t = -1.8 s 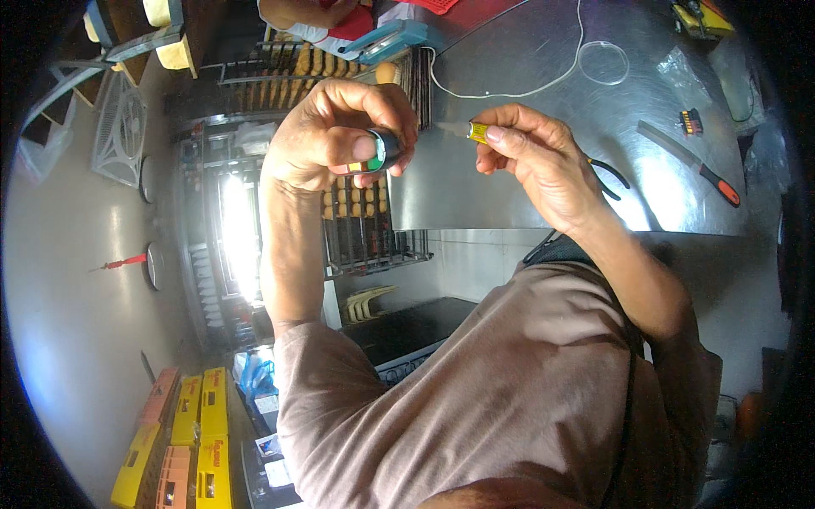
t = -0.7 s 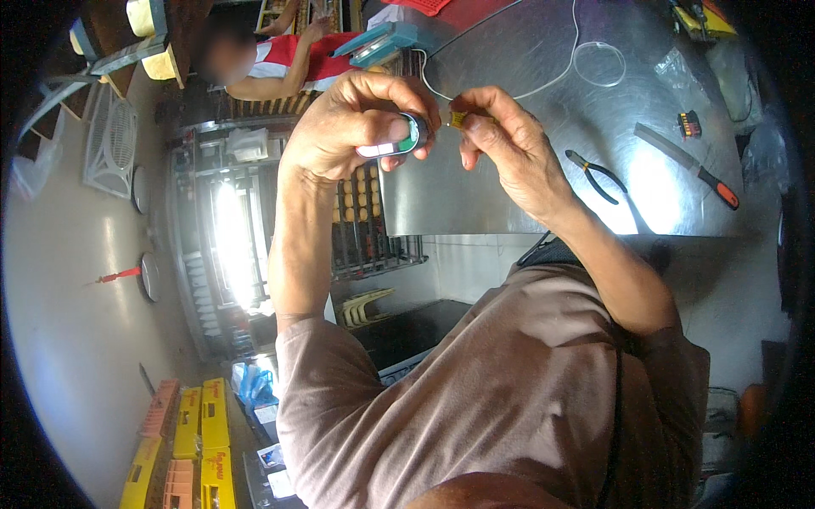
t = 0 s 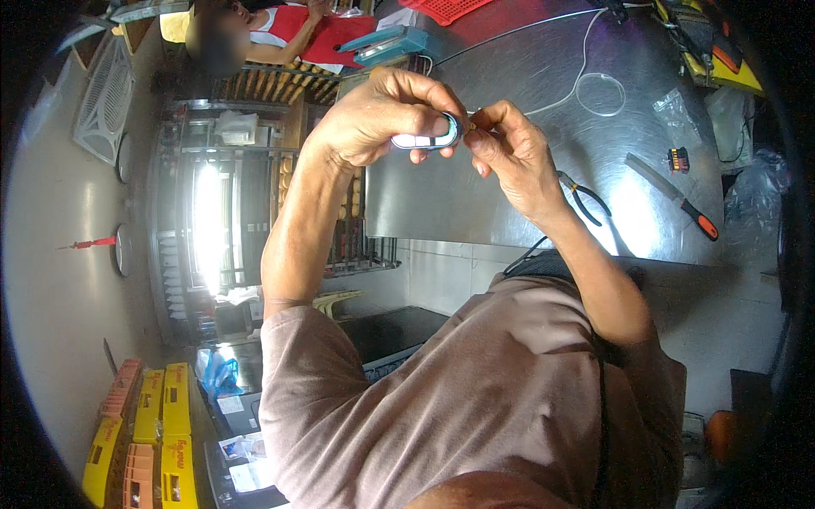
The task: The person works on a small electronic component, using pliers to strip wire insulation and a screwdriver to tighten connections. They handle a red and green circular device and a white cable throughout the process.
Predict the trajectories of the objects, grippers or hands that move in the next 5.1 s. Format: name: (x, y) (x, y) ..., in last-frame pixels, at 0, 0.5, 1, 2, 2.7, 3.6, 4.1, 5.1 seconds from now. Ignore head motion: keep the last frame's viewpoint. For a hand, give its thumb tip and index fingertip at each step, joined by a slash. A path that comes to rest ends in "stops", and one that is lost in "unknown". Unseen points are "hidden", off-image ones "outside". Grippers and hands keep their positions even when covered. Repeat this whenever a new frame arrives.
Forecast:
red and green push-button switch: (429, 131) (439, 139) (455, 150) (452, 164) (471, 163) (518, 147) (533, 162) (560, 181)
small yellow utility knife: (474, 127) (494, 144) (503, 165) (514, 168) (535, 177) (638, 196) hidden hidden
left hand: (442, 123)/(453, 124) (450, 135)/(465, 131) (461, 147)/(479, 143) (471, 156)/(487, 154) (483, 155)/(500, 158) (527, 141)/(536, 141) (535, 156)/(544, 152) (561, 168)/(564, 160)
right hand: (473, 128)/(469, 131) (476, 142)/(477, 139) (499, 141)/(491, 149) (502, 177)/(510, 155) (517, 177)/(519, 159) (636, 202)/(643, 187) (617, 183)/(626, 171) (572, 172)/(578, 167)

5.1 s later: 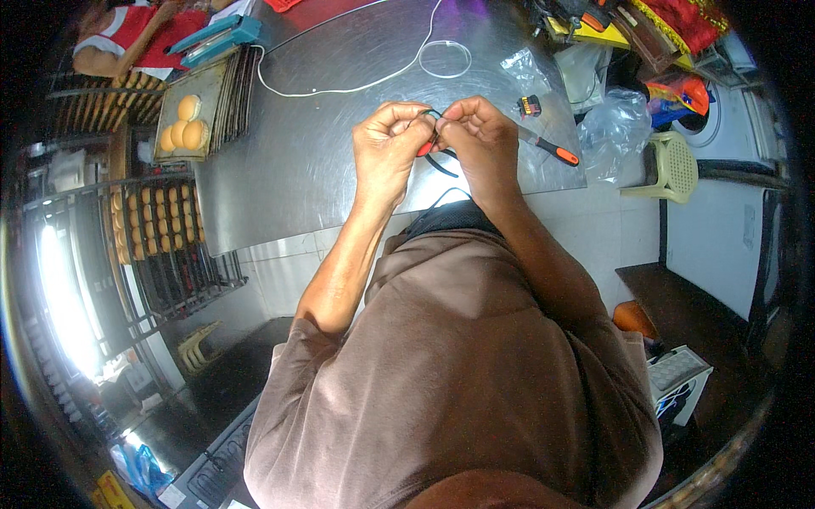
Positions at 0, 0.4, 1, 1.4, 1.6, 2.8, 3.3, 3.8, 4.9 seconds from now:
red and green push-button switch: (428, 134) (430, 136) (432, 141) (429, 146) (424, 148) (428, 153) (434, 156) (439, 160) (481, 217)
left hand: (428, 121)/(430, 113) (431, 124)/(430, 117) (435, 129)/(434, 122) (427, 132)/(431, 129) (423, 135)/(428, 131) (425, 137)/(434, 142) (433, 141)/(440, 144) (436, 149)/(442, 148) (513, 212)/(497, 200)
right hand: (440, 123)/(446, 118) (443, 126)/(448, 121) (445, 132)/(452, 127) (465, 132)/(463, 132) (492, 135)/(493, 134) (474, 149)/(470, 147) (469, 155)/(466, 153) (466, 158)/(463, 157) (471, 188)/(471, 186)

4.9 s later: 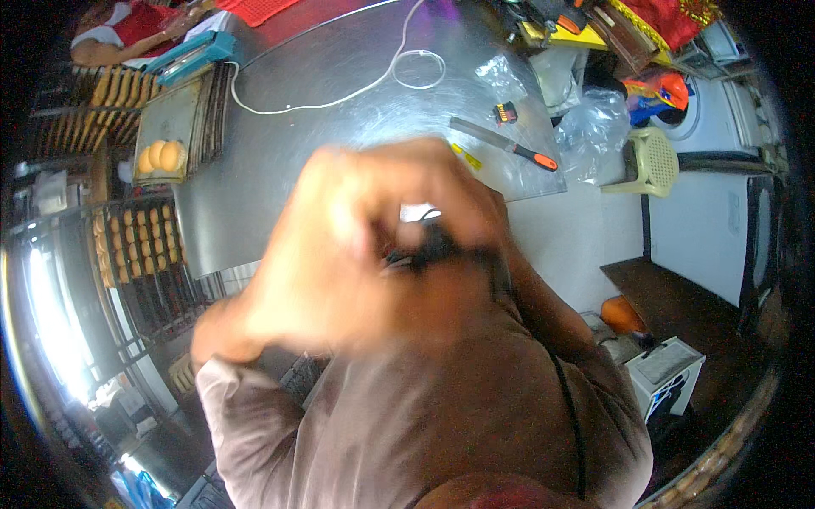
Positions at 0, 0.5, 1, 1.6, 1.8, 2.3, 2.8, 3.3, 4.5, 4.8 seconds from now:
red and green push-button switch: (452, 252) (456, 239) (419, 435) (454, 213) (399, 127) (390, 134) (402, 487) (386, 488) (418, 153) (420, 153)
left hand: (486, 247)/(469, 231) (456, 242)/(461, 214) (471, 471)/(468, 415) (440, 193)/(440, 186) (399, 111)/(406, 112) (385, 126)/(395, 125) outside/(479, 462) outside/(426, 476) (418, 141)/(420, 134) (420, 142)/(423, 134)
right hand: (448, 201)/(447, 199) (453, 195)/(453, 192) (442, 199)/(442, 197) (444, 201)/(445, 198) (449, 197)/(448, 192) (440, 204)/(438, 200) (432, 208)/(433, 206) (434, 208)/(432, 206) (431, 149)/(436, 143) (434, 148)/(437, 143)

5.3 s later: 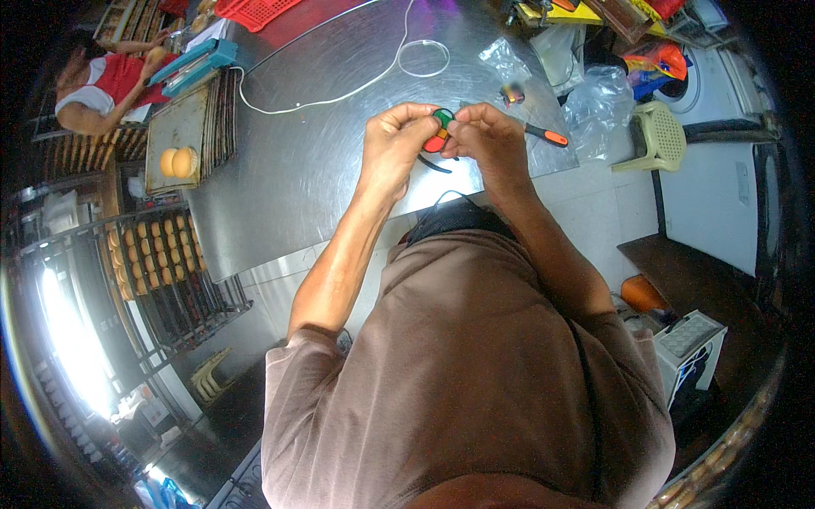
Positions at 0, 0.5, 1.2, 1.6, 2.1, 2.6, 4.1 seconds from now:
red and green push-button switch: (438, 131) (435, 137) (434, 139) (435, 138) (438, 130) (435, 108) (449, 130)
left hand: (431, 120)/(440, 114) (434, 123)/(437, 121) (434, 126)/(436, 123) (434, 126)/(437, 123) (428, 128)/(438, 119) (415, 108)/(437, 103) (444, 133)/(442, 108)
right hand: (453, 125)/(454, 122) (445, 132)/(450, 128) (445, 134)/(451, 130) (445, 134)/(449, 131) (455, 125)/(451, 122) (464, 111)/(457, 103) (454, 120)/(444, 113)

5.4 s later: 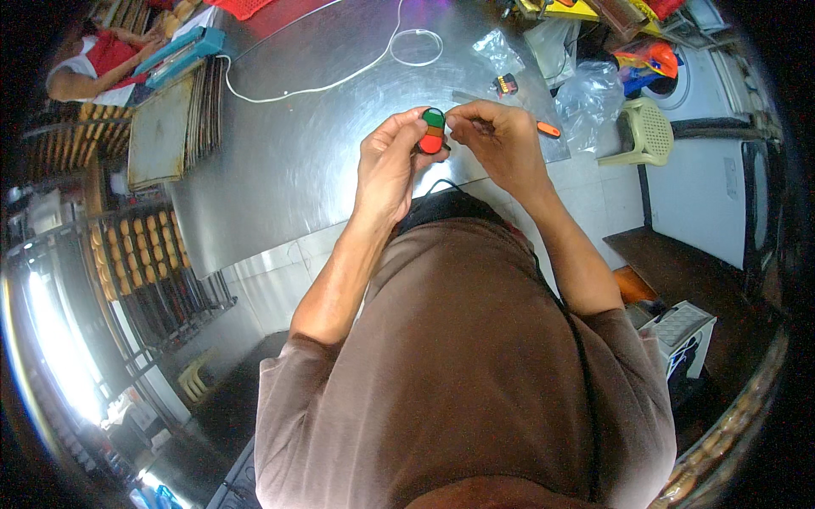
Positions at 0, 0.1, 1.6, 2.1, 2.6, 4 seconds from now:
red and green push-button switch: (432, 131) (428, 133) (405, 159) (380, 150) (374, 141) (393, 108)
left hand: (420, 120)/(429, 115) (418, 120)/(427, 116) (426, 165)/(425, 156) (403, 157)/(398, 146) (391, 142)/(391, 138) (413, 106)/(407, 101)
right hand: (456, 124)/(452, 118) (457, 125)/(453, 120) (470, 165)/(471, 153) (464, 148)/(469, 142) (473, 3)/outside outside

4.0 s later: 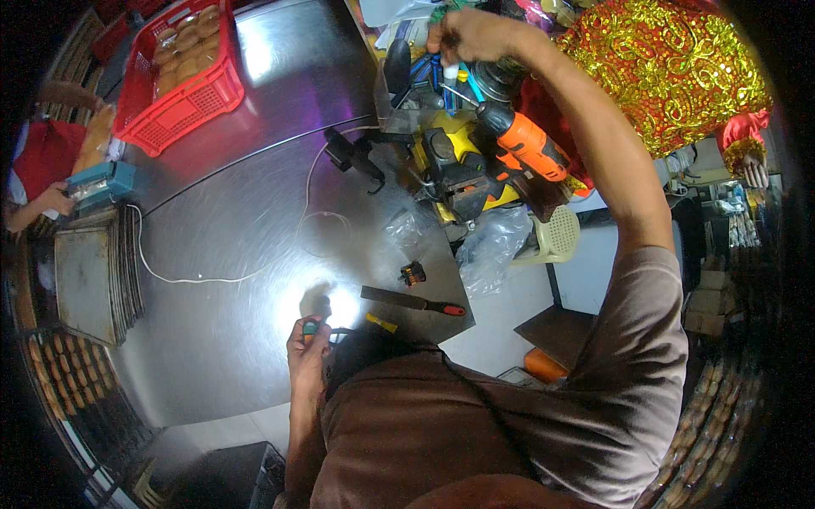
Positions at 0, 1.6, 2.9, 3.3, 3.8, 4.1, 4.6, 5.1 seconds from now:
red and green push-button switch: (309, 331) (253, 298) (222, 337) (227, 337) (232, 330) (241, 324) (248, 321) (251, 321)
black and yellow screwdriver: hidden (566, 100) (262, 368) (267, 367) (270, 365) (277, 363) (283, 357) (282, 358)
left hand: (328, 328)/(321, 321) (229, 297)/(253, 264) (213, 337)/(214, 304) (219, 337)/(222, 304) (225, 330)/(229, 301) (231, 323)/(241, 296) (240, 319)/(250, 294) (241, 319)/(252, 296)
right hand: (448, 59)/(437, 50) (592, 131)/(603, 99) (278, 381)/(255, 354) (282, 378)/(261, 348) (284, 375)/(264, 351) (291, 372)/(270, 349) stops

